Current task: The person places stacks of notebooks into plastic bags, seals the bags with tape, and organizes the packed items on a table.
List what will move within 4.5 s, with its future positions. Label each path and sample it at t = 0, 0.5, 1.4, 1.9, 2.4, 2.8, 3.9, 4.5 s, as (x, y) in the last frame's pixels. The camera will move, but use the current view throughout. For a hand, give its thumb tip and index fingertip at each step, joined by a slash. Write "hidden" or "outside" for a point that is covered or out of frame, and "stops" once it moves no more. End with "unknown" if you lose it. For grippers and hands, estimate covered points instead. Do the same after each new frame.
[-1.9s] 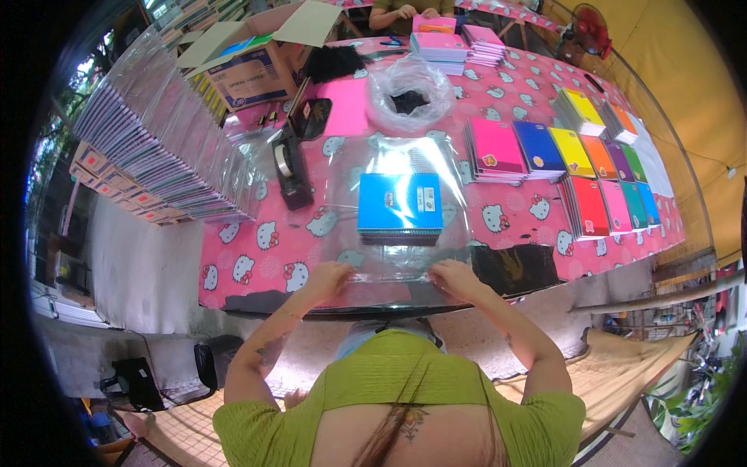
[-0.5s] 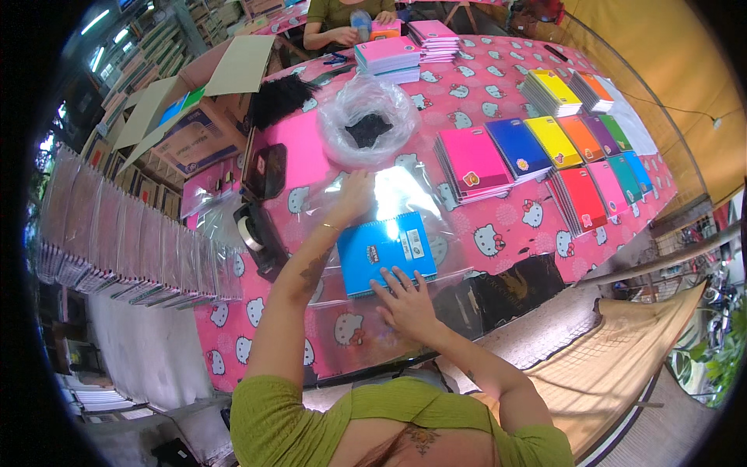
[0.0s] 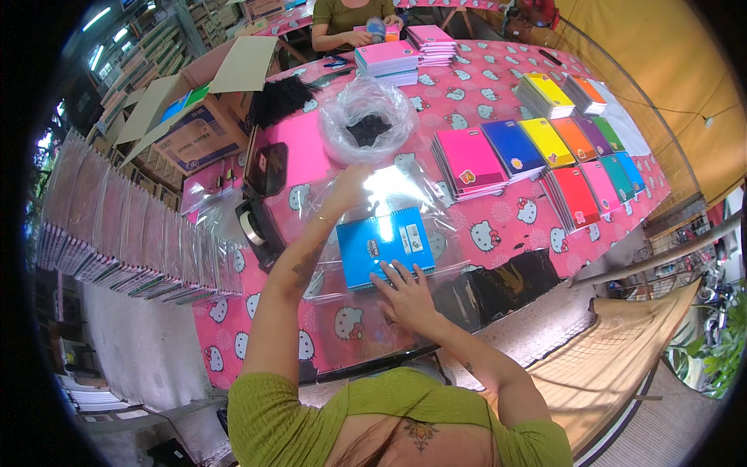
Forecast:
clear plastic wrapper: (389, 205) (392, 208) (380, 232) (380, 245) stops
left hand: (372, 190)/(370, 172) (373, 192)/(374, 180) (384, 226)/(381, 215) (394, 258)/(391, 242) (391, 255)/(388, 240) (391, 262)/(386, 242) (279, 279)/(281, 278) (390, 253)/(376, 265)

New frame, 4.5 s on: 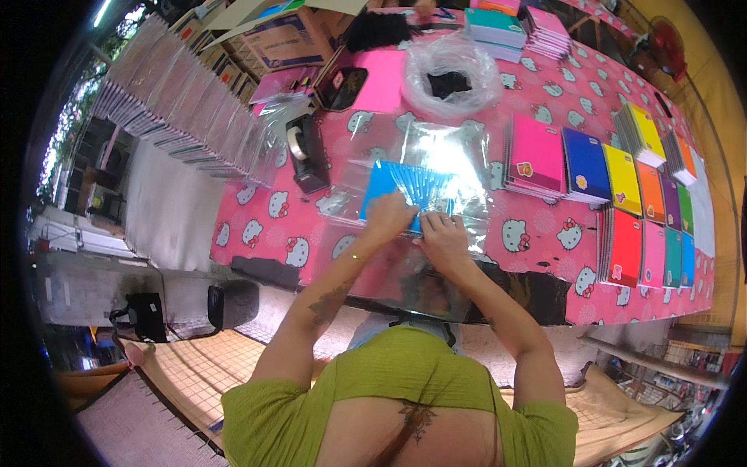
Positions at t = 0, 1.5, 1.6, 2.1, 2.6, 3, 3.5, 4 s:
stack of spiral notebooks with blue and purple covers: (407, 197) (407, 197) (407, 197) (383, 197) (376, 195) (377, 197) (384, 199) (393, 197)
clear plastic wrapper: (407, 196) (391, 177) (388, 180) (358, 195) (359, 188) (370, 186) (380, 178) (402, 175)
left hand: (417, 205)/(400, 211) (324, 116)/(321, 114) (282, 121)/(285, 122) (314, 178)/(317, 178) (324, 173)/(329, 164) (335, 175)/(340, 158) (363, 162)/(368, 153) (378, 165)/(385, 156)
right hand: (418, 243)/(423, 214) (431, 116)/(428, 102) (436, 106)/(431, 93) (351, 201)/(354, 178) (343, 198)/(342, 167) (341, 202)/(339, 171) (416, 145)/(414, 122) (448, 168)/(453, 141)

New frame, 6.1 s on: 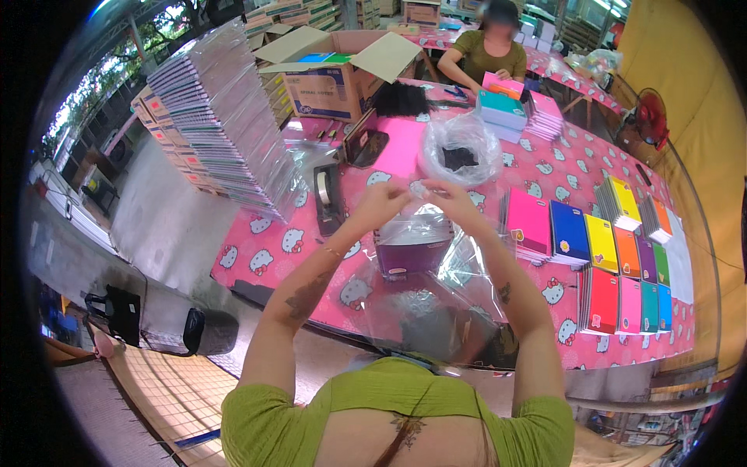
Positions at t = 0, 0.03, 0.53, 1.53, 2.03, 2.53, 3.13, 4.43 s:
stack of spiral notebooks with blue and purple covers: (412, 245) (413, 245) (411, 246) (409, 248) (410, 245) (414, 245) (409, 244) (410, 261)
clear plastic wrapper: (414, 224) (415, 224) (412, 229) (409, 237) (410, 236) (413, 239) (410, 236) (410, 247)
left hand: (404, 198)/(401, 196) (409, 194)/(406, 192) (398, 198)/(397, 174) (407, 236)/(403, 213) (399, 204)/(400, 207) (326, 218)/(328, 219) (404, 213)/(393, 207) (390, 240)/(378, 211)
right hand: (419, 199)/(417, 188) (424, 198)/(421, 189) (429, 201)/(427, 193) (423, 235)/(427, 221) (423, 222)/(422, 211) (428, 221)/(428, 212) (423, 222)/(423, 211) (428, 264)/(435, 232)

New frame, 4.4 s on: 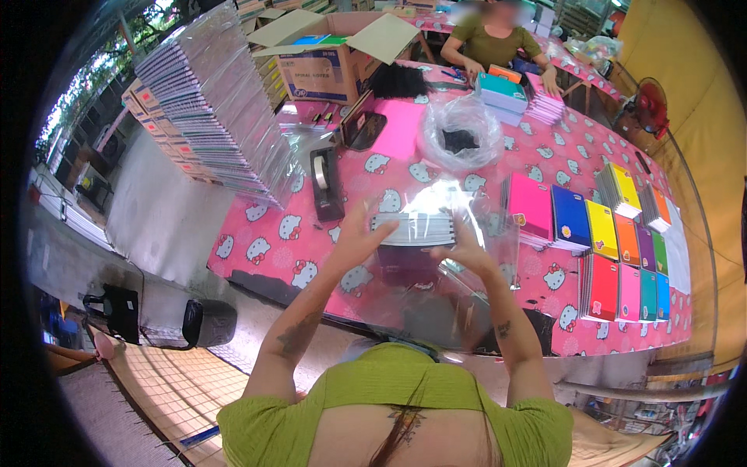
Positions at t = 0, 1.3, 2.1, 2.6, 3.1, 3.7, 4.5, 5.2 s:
stack of spiral notebooks with blue and purple covers: (413, 245) (399, 252) (410, 240) (409, 249) (412, 255) (412, 247) stops
clear plastic wrapper: (413, 231) (398, 240) (413, 229) (409, 230) (410, 243) stops
left hand: (393, 224)/(380, 194) (369, 213)/(378, 207) (412, 211)/(408, 172) (397, 220)/(400, 205) (399, 258)/(404, 231) (407, 229)/(408, 216) (317, 214)/(311, 215) (378, 224)/(387, 207)
right hand: (433, 249)/(439, 216) (394, 244)/(397, 223) (415, 253)/(412, 219) (419, 212)/(418, 195) (421, 260)/(418, 231) (427, 229)/(426, 210) (432, 222)/(433, 207) (447, 242)/(469, 208)

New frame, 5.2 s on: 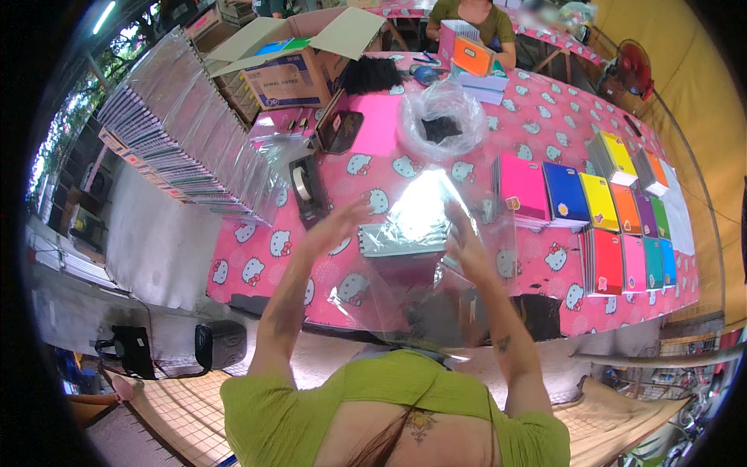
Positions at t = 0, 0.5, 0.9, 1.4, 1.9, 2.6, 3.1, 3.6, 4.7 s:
stack of spiral notebooks with blue and purple covers: (403, 248) (244, 264) (229, 262) (235, 254) stops
clear plastic wrapper: (403, 243) (244, 264) (229, 262) (235, 254) stops
pile of clear plastic sheets: (430, 269) (434, 250) (392, 250) (399, 238) (393, 234) (377, 221) stops
light blue notebook: hidden hidden hidden (664, 254) (664, 254) (671, 254) (548, 277) (554, 276) (554, 276)
teal notebook: hidden hidden hidden (649, 255) (649, 255) (673, 258) (535, 236) (526, 276) hidden
red notebook: (607, 262) (607, 262) (607, 262) (607, 262) (607, 262) (607, 262) (607, 262) (596, 261) (531, 277)
light pink notebook: (634, 263) (634, 263) (634, 263) (634, 263) (634, 263) (634, 263) (634, 263) (634, 261) (557, 278)
hot pink notebook: (524, 188) (524, 188) (524, 188) (524, 188) (524, 188) (524, 188) (524, 188) (524, 188) (501, 185)
left hand: (363, 232)/(370, 212) (229, 269)/(212, 269) (211, 267)/(207, 271) (388, 282)/(373, 254) (484, 247)/(474, 218) (663, 257)/(666, 252) (532, 285)/(547, 270) (578, 269)/(566, 262) (474, 182)/(461, 174)
right hand: (437, 241)/(455, 201) (471, 269)/(498, 247) (447, 247)/(467, 219) (446, 227)/(464, 206) (634, 270)/(640, 266) (671, 263)/(675, 255) (564, 285)/(557, 277) (619, 262)/(622, 245) (561, 219)/(560, 203)

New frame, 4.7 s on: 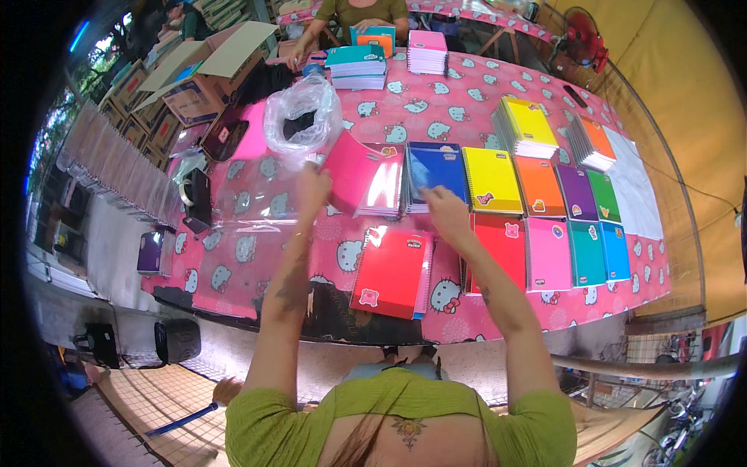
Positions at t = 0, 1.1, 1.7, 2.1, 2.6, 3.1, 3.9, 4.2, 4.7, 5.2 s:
hot pink notebook: (354, 172) (409, 271) hidden hidden hidden hidden hidden hidden hidden hidden
dark blue notebook: (435, 173) (436, 276) hidden hidden hidden hidden hidden hidden hidden hidden
yellow notebook: (493, 180) (459, 169) (393, 266) (367, 267) (367, 267) (367, 267) (367, 267) (367, 267) hidden hidden
purple notebook: (577, 191) (577, 191) (577, 191) (577, 191) (545, 189) (299, 240) (388, 271) (388, 271) hidden hidden
green notebook: (603, 196) (603, 196) (603, 196) (603, 196) (603, 200) (446, 235) (430, 281) stops
light blue notebook: (615, 251) (615, 251) (615, 251) (615, 251) (615, 251) (615, 251) (614, 251) (587, 228) (404, 271) (404, 271)
teal notebook: (587, 252) (587, 252) (587, 252) (587, 252) (587, 252) (587, 252) (596, 260) (552, 297) (368, 271) (368, 271)
left hand: (325, 171)/(316, 165) (451, 176)/(448, 164) (377, 270)/(364, 242) (478, 216)/(467, 189) (547, 188)/(535, 163) (339, 246)/(328, 226) (598, 280)/(602, 271) (544, 211)/(537, 208) (474, 252)/(452, 237) (480, 258)/(471, 245)
right hand: (431, 205)/(428, 186) (548, 195)/(548, 180) (408, 275)/(428, 255) (553, 207)/(568, 193) (591, 200)/(597, 195) (479, 250)/(474, 228) (624, 256)/(629, 246) (594, 238)/(596, 216) (501, 245)/(512, 221) (425, 255)/(427, 225)

